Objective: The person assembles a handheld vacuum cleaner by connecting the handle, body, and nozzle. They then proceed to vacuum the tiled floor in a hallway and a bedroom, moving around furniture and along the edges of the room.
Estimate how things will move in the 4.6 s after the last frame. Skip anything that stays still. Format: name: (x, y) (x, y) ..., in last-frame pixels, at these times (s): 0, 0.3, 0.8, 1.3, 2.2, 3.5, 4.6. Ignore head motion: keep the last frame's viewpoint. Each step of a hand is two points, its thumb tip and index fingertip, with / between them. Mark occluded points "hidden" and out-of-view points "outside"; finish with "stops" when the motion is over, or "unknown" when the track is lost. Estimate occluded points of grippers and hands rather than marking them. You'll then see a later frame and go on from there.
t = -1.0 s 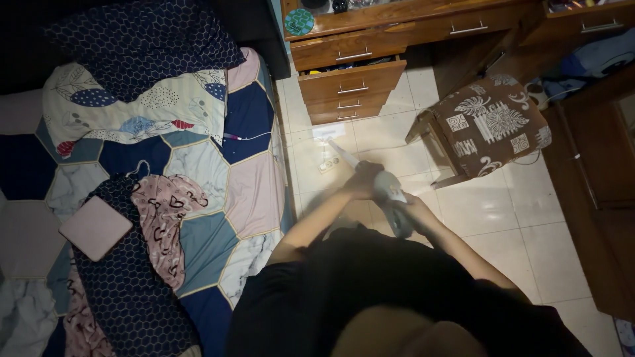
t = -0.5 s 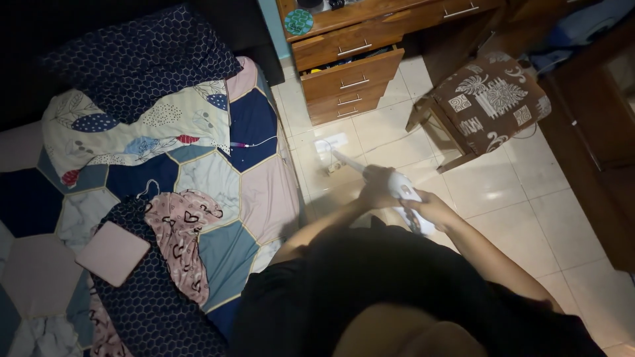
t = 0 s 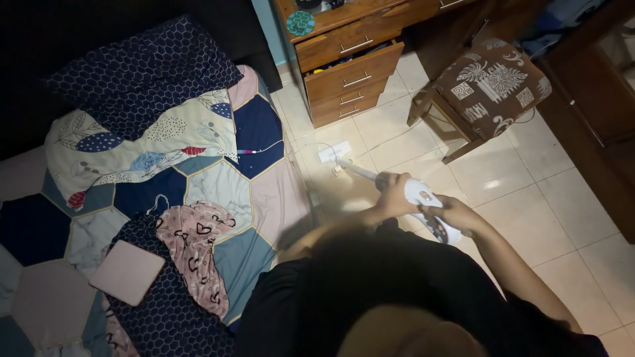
white stick vacuum cleaner: (403, 188) (380, 180) (373, 191) (344, 176) (356, 190) (334, 173) (365, 177)
left hand: (420, 212)/(409, 178) (392, 195)/(382, 167) (387, 207)/(375, 179) (357, 195)/(347, 164) (371, 207)/(359, 182) (347, 185)/(338, 164) (380, 197)/(364, 166)
right hand: (422, 207)/(419, 206) (390, 199)/(388, 197) (388, 214)/(386, 210) (353, 192)/(350, 192) (367, 208)/(365, 206) (342, 187)/(340, 193) (376, 192)/(377, 197)

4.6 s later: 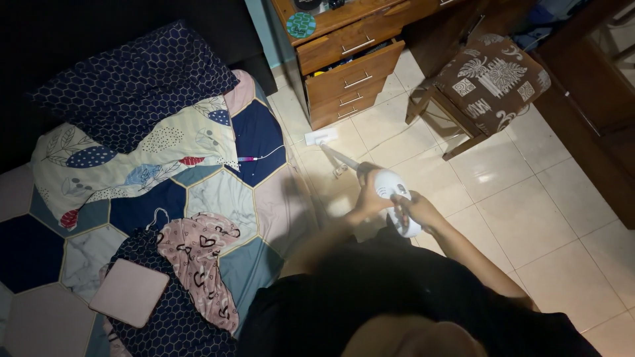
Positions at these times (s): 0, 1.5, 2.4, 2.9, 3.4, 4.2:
white stick vacuum cleaner: (380, 181) (433, 205) (445, 225) (485, 301) (466, 244) (471, 285)
left hand: (397, 202)/(378, 170) (451, 244)/(428, 205) (448, 260)/(437, 220) (495, 345)/(476, 291) (470, 294)/(456, 254) (475, 319)/(467, 272)
right hand: (394, 197)/(395, 202) (452, 252)/(456, 228) (451, 270)/(462, 249) outside/(510, 336) (472, 273)/(473, 265) (494, 326)/(488, 315)

